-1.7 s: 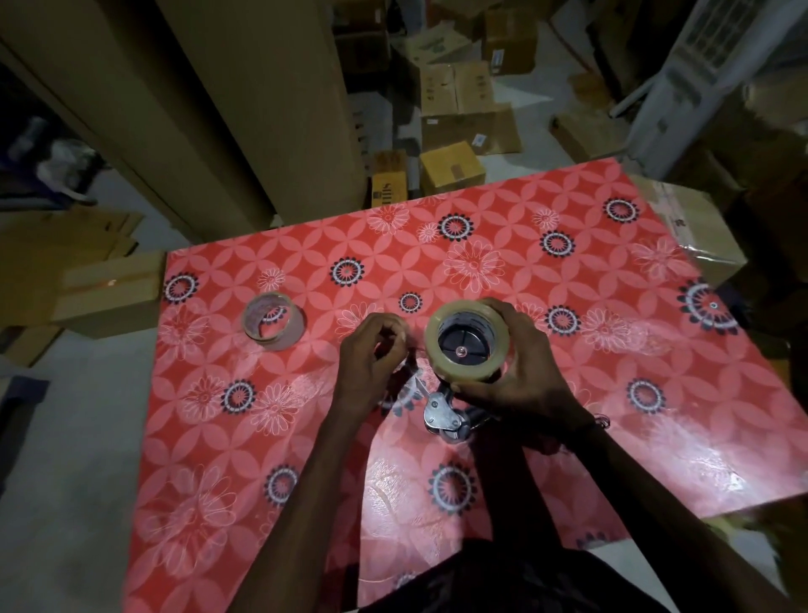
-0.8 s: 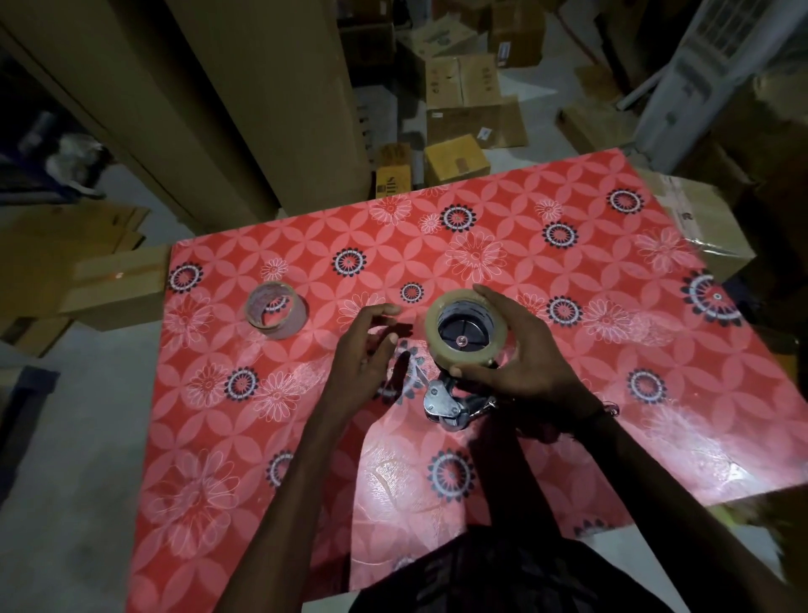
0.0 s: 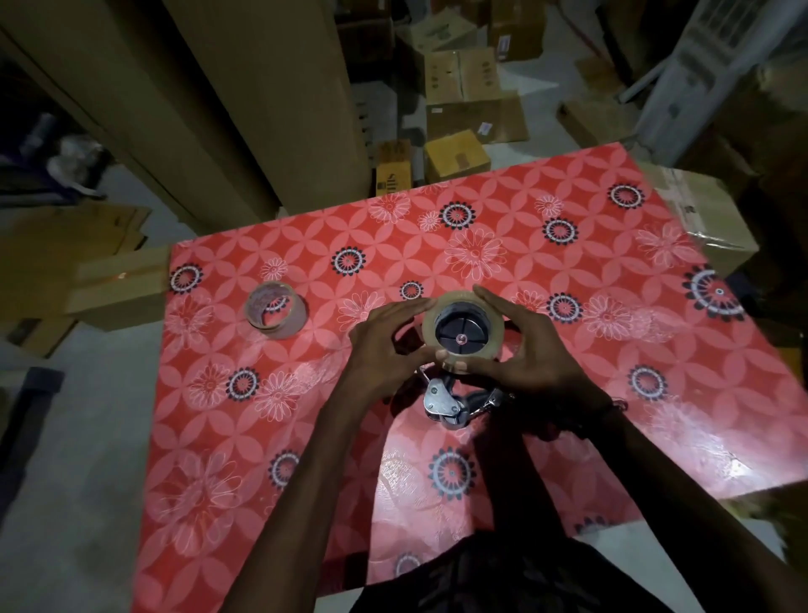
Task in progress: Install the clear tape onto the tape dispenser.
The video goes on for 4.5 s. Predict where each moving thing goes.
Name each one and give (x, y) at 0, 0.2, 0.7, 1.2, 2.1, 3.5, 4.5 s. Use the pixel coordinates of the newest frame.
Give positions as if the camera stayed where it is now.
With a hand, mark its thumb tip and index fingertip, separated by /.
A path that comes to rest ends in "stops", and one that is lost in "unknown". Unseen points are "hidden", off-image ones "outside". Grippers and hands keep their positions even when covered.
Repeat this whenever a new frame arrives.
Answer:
clear tape roll: (462, 331) (461, 333) (461, 333) (460, 334) (462, 340) (495, 334) (492, 331)
left hand: (442, 353)/(430, 299) (443, 357)/(431, 303) (446, 357)/(434, 306) (447, 356)/(433, 308) (426, 350)/(413, 316) (464, 399)/(448, 379) (458, 395)/(437, 381)
right hand: (457, 366)/(476, 286) (454, 369)/(475, 291) (451, 369)/(476, 296) (448, 371)/(472, 299) (452, 374)/(474, 304) (474, 397)/(517, 320) (467, 395)/(519, 312)

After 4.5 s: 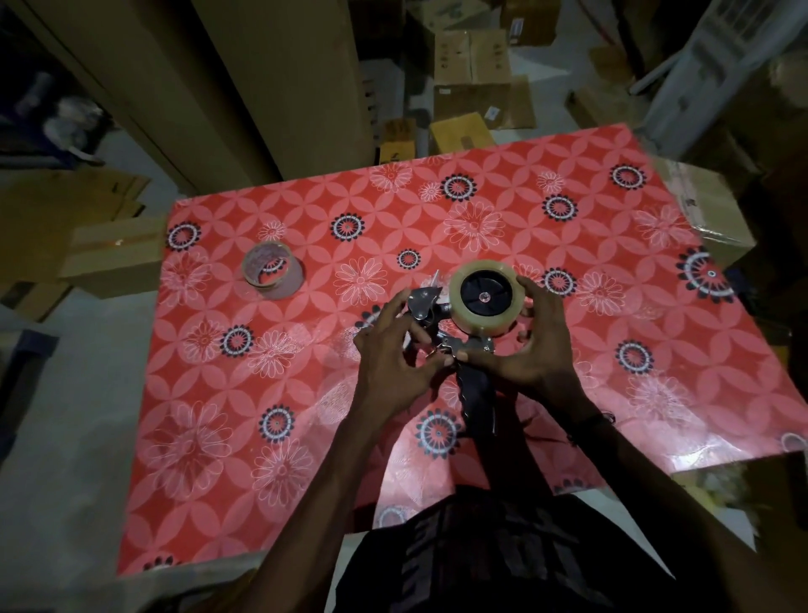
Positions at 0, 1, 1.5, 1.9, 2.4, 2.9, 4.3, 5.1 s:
clear tape roll: (486, 296) (487, 296) (488, 295) (488, 295) (488, 296) (488, 296) (478, 297) (461, 286)
black and metal tape dispenser: (465, 344) (452, 336) stops
left hand: (450, 358)/(430, 342) (438, 349)/(423, 275) (440, 350)/(427, 275) (450, 346)/(429, 275) (423, 314)/(430, 278) (442, 318)/(442, 307) (394, 326)/(389, 330) (404, 348)/(401, 350)
right hand: (458, 355)/(514, 280) (503, 320)/(498, 261) (489, 330)/(484, 260) (483, 331)/(491, 258) (488, 331)/(491, 256) (484, 333)/(495, 259) (481, 338)/(473, 259) (477, 380)/(474, 331)

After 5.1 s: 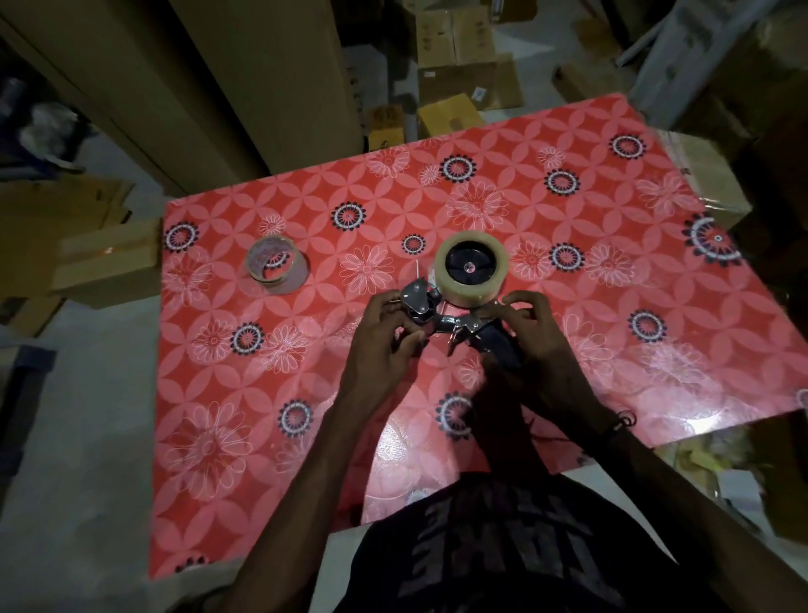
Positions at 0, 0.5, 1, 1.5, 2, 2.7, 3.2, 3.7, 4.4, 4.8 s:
clear tape roll: (471, 267) (452, 247) (442, 253) (440, 256) (441, 255) (440, 254) (440, 251) (476, 229) (574, 205) (596, 209)
black and metal tape dispenser: (465, 321) (471, 295) (473, 293) (475, 293) (478, 290) (477, 291) (474, 287) (502, 282) (577, 267) (597, 273)
left hand: (418, 333)/(415, 335) (418, 320)/(422, 327) (403, 330)/(407, 334) (407, 334)/(407, 334) (409, 333)/(408, 334) (416, 331)/(409, 316) (460, 318)/(424, 296) (473, 302)/(443, 276) (541, 294)/(512, 256) (501, 308)/(482, 270)
right hand: (493, 360)/(488, 310) (504, 317)/(490, 284) (510, 304)/(494, 278) (495, 324)/(495, 277) (464, 322)/(496, 257) (497, 266)/(502, 264) (484, 280)/(493, 274) (495, 262)/(534, 289) (584, 272)/(606, 298) (598, 285)/(637, 266)

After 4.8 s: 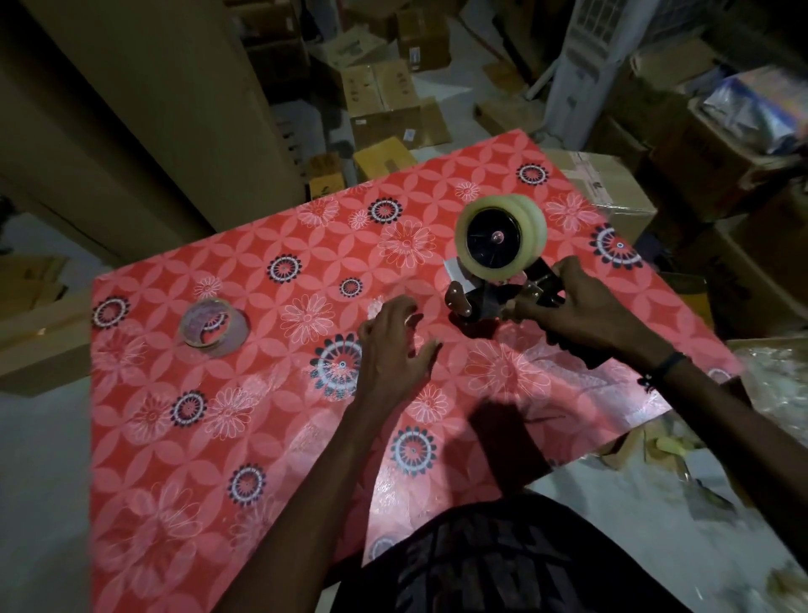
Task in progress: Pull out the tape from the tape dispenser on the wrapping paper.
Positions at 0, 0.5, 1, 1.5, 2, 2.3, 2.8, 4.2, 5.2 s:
clear tape roll: (500, 238) (496, 295) (495, 307) (487, 302) (489, 307) (490, 308) (504, 321) (568, 384) (595, 416)
black and metal tape dispenser: (513, 294) (511, 348) (507, 360) (505, 357) (507, 359) (506, 363) (520, 378) (580, 448) (609, 484)
left hand: (437, 338)/(413, 304) (427, 350)/(415, 336) (426, 353)/(414, 338) (420, 372)/(410, 347) (438, 381)/(410, 348) (439, 380)/(409, 348) (439, 378)/(410, 348) (490, 442)/(456, 398) (491, 453)/(455, 393)
right hand: (514, 305)/(546, 283) (501, 369)/(541, 337) (494, 382)/(530, 334) (496, 373)/(533, 308) (498, 377)/(535, 319) (498, 375)/(536, 319) (509, 391)/(549, 335) (568, 464)/(611, 403) (593, 500)/(643, 440)

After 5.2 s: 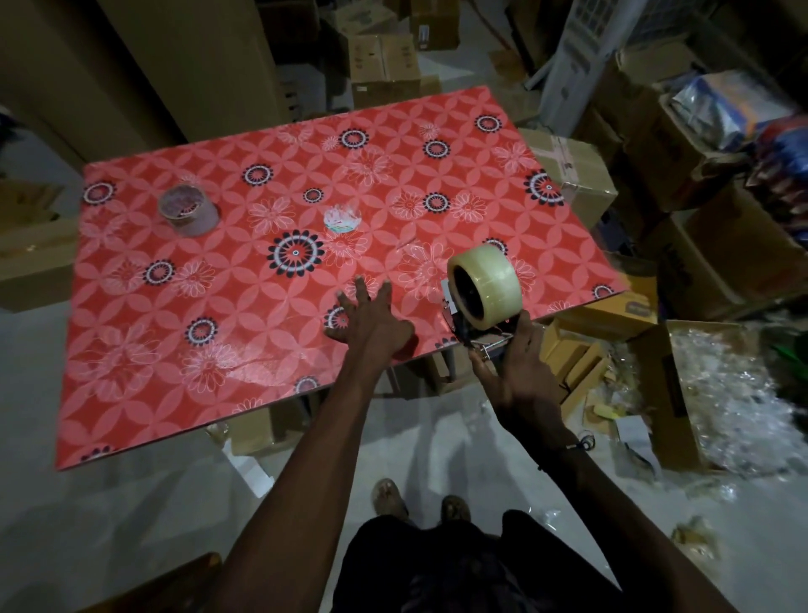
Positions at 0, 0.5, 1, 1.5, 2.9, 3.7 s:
clear tape roll: (484, 287) (500, 315) (516, 343) (513, 321) (497, 281) (427, 197)
black and metal tape dispenser: (487, 340) (504, 368) (520, 396) (514, 372) (520, 334) (462, 191)
left hand: (408, 327)/(386, 281) (405, 327)/(387, 281) (406, 326)/(387, 282) (409, 324)/(389, 281) (408, 323)/(384, 290) (340, 256)/(319, 234)

